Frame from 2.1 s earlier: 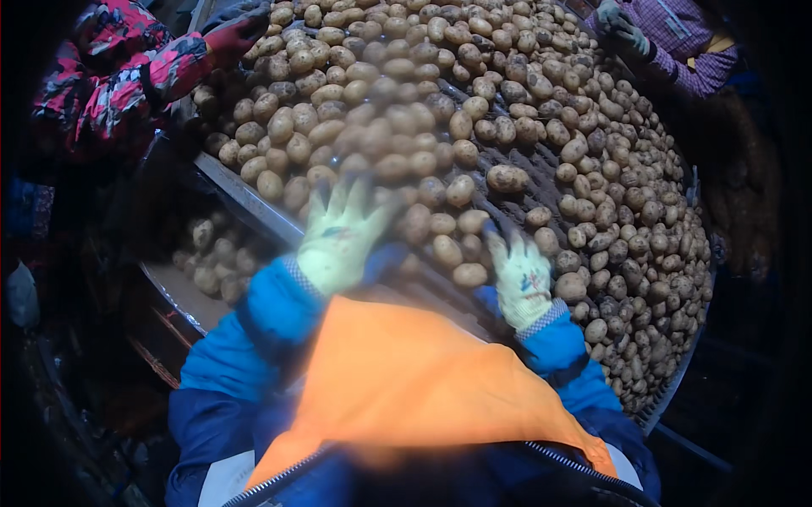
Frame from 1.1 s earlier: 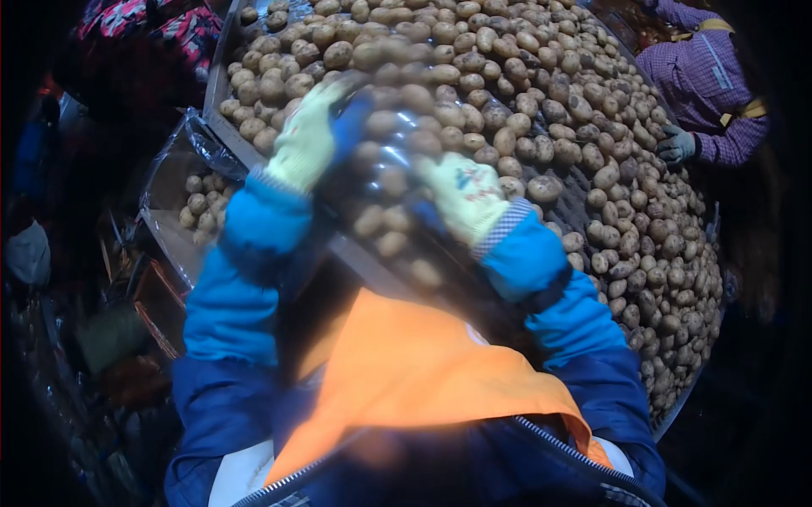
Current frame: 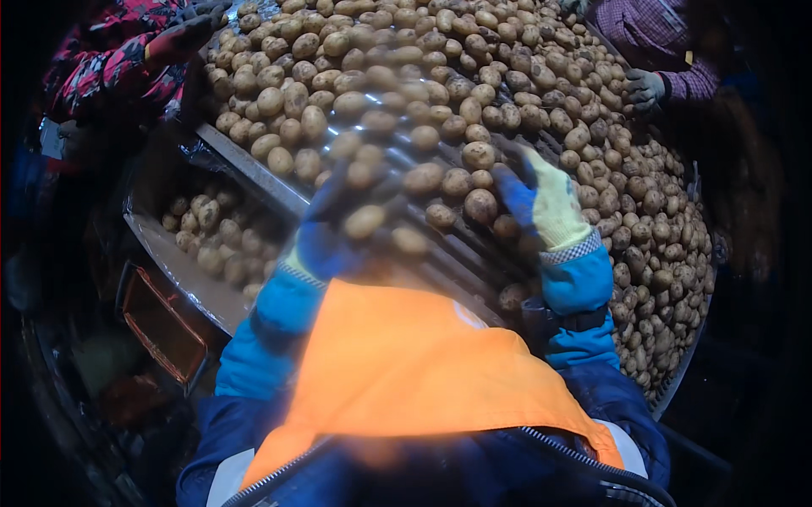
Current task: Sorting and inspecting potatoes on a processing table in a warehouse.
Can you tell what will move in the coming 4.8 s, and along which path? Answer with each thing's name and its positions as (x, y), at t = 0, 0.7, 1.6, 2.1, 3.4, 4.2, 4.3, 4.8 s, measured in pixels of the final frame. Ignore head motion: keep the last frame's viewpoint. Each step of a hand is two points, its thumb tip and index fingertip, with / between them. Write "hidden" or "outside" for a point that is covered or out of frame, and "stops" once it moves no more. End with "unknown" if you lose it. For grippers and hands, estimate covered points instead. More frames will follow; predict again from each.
smooth oval potato: (364, 222) (355, 234) (177, 222) (116, 219) hidden hidden hidden hidden
large brown potato: (481, 205) (481, 205) (258, 190) hidden hidden hidden hidden hidden
left hand: (335, 168)/(384, 167) (342, 209)/(359, 180) (341, 245)/(375, 225) (89, 232)/(112, 202) (250, 173)/(268, 194) (279, 179)/(284, 199) (271, 183)/(277, 201) (279, 182)/(286, 197)
right hand: (500, 168)/(507, 149) (517, 154)/(516, 138) (296, 181)/(297, 124) (377, 180)/(379, 150) (594, 211)/(601, 192) (563, 202)/(569, 183) (563, 198)/(569, 179) (582, 186)/(588, 167)

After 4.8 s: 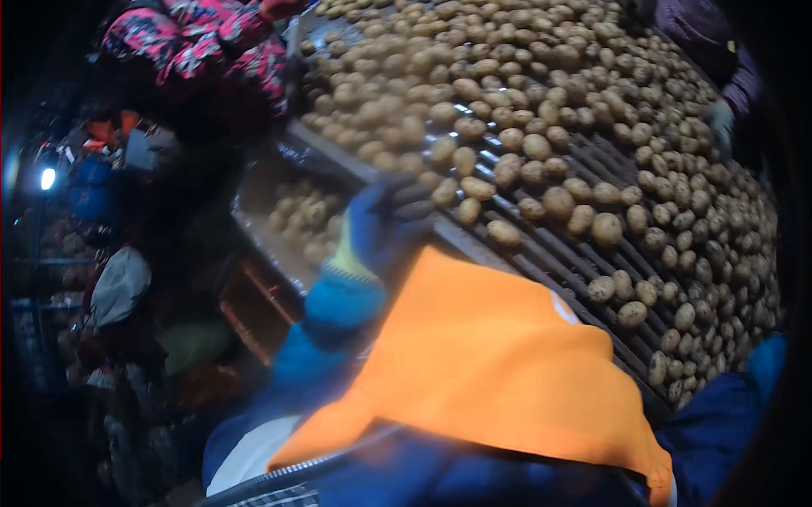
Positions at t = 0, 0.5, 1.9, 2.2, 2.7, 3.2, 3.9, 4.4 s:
blemished yellowish potato: hidden hidden (463, 162) (362, 234) (182, 272) hidden hidden hidden
round tan potato: hidden hidden (455, 231) (377, 277) (200, 279) (294, 259) hidden hidden
left hand: (387, 173)/(394, 186) (510, 209)/(522, 177) (433, 178)/(460, 158) (333, 243)/(369, 228) (173, 283)/(188, 268) (258, 254)/(279, 233) (497, 227)/(509, 192) (586, 309)/(607, 311)
right hand: (654, 173)/(659, 155) (630, 301)/(655, 280) (471, 185)/(460, 126) (414, 211)/(400, 170) (440, 233)/(415, 192) (438, 234)/(413, 197) (680, 270)/(701, 258) (633, 289)/(660, 286)

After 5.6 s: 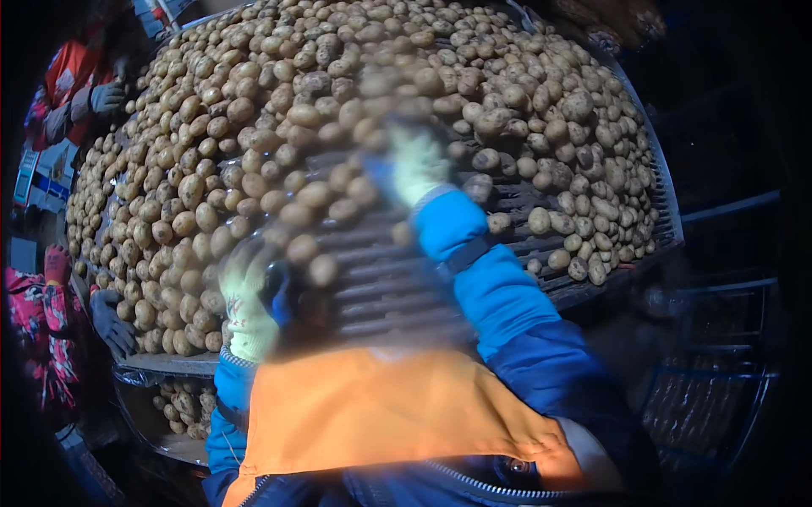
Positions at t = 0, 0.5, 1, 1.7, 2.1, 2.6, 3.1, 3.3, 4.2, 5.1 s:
left hand: (279, 272)/(277, 246) (270, 281)/(266, 258) (256, 290)/(254, 270) (267, 298)/(263, 279) (260, 299)/(257, 281) (292, 263)/(314, 243) (268, 258)/(282, 246) (265, 260)/(276, 253) (276, 318)/(268, 287) (252, 301)/(266, 291)
right hand: (366, 160)/(395, 123) (516, 251)/(527, 236) (508, 245)/(529, 227) (438, 290)/(434, 269) (461, 223)/(451, 205) (398, 206)/(393, 190) (353, 148)/(374, 121) (378, 189)/(375, 166) (432, 156)/(437, 161) (424, 147)/(416, 144)

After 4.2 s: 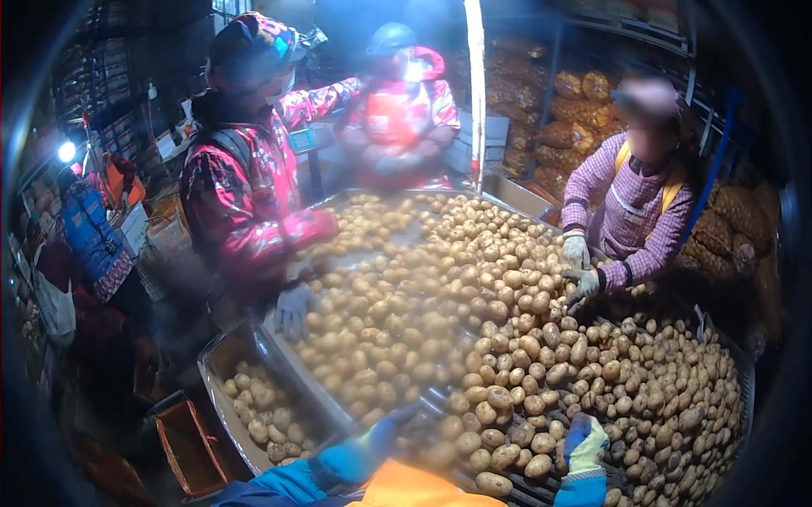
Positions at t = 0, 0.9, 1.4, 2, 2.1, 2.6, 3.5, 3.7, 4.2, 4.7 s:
small tan potato: hidden hidden hidden (408, 441) (437, 431) (452, 413) (393, 414) (382, 417) (392, 422) (385, 425)
left hand: (414, 432)/(426, 414) (417, 411)/(429, 415) (386, 429)/(387, 421) (420, 434)/(425, 412) (440, 402)/(460, 405) (448, 407)/(466, 393) (400, 398)/(413, 392) (383, 394)/(397, 392) (379, 415)/(398, 401) (378, 412)/(391, 398)
right hand: (580, 415)/(579, 421) (578, 408)/(575, 404) (596, 431)/(599, 421) (564, 397)/(569, 393) (563, 395)/(570, 396) (544, 426)/(544, 411) (504, 431)/(495, 414) (547, 394)/(546, 382) (498, 363)/(501, 345) (499, 415)/(505, 392)

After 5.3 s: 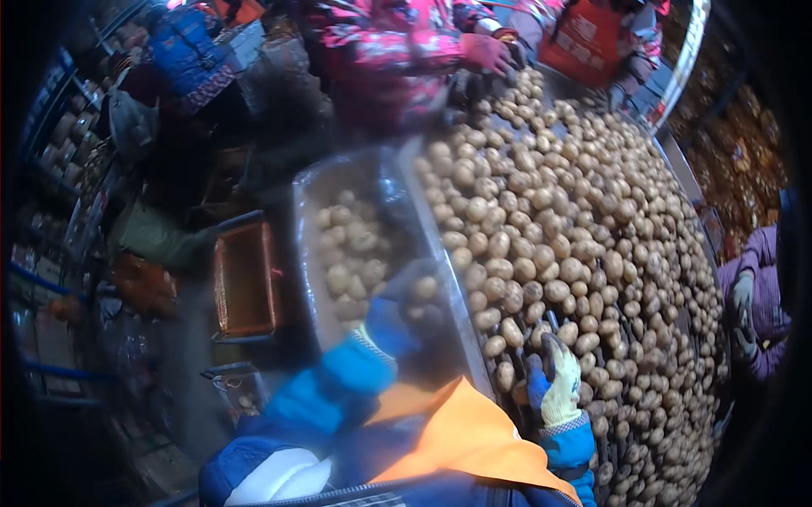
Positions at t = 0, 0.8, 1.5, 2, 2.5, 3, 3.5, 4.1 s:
long tan potato: (505, 375) (505, 375) (505, 375) (564, 443) (545, 391) (554, 382) (519, 344) (350, 277)
long speckled potato: hidden hidden hidden (584, 463) (595, 451) (606, 438) (532, 355) (391, 287)
left hand: (426, 283)/(441, 267) (413, 217)/(419, 206) (498, 279)/(531, 263) (553, 371)/(559, 359) (543, 395)/(557, 366) (563, 338)/(576, 368) (526, 331)/(544, 326) (359, 274)/(336, 236)
right hand: (537, 362)/(547, 339) (552, 371)/(565, 352) (587, 406)/(602, 387) (533, 445)/(554, 427) (580, 451)/(610, 444) (597, 442)/(623, 425) (569, 394)/(592, 367) (560, 368)/(573, 342)

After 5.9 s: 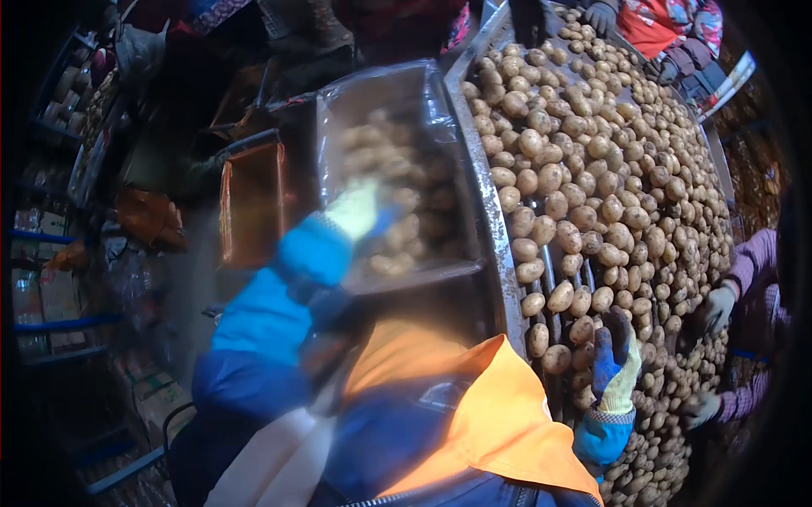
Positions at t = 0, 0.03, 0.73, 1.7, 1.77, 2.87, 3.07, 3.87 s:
oval tan potato: hidden hidden hidden hidden hidden (611, 309) (590, 316) (519, 251)
round tan potato: hidden hidden hidden (616, 376) (616, 376) (623, 382) (565, 333) (501, 295)
dirt-spotted potato: hidden hidden hidden hidden hidden (591, 395) (591, 395) (540, 291)
left hand: (392, 201)/(369, 176) (398, 199)/(370, 176) (436, 194)/(438, 168) (542, 348)/(573, 341) (543, 344)/(578, 336) (617, 328)/(617, 326) (596, 301)/(606, 318) (514, 220)/(557, 248)
right hand: (605, 333)/(617, 310) (605, 334)/(617, 311) (604, 332)/(614, 314) (585, 392)/(602, 376) (582, 397)/(599, 380) (628, 379)/(639, 372) (619, 376)/(632, 372) (602, 326)/(618, 295)

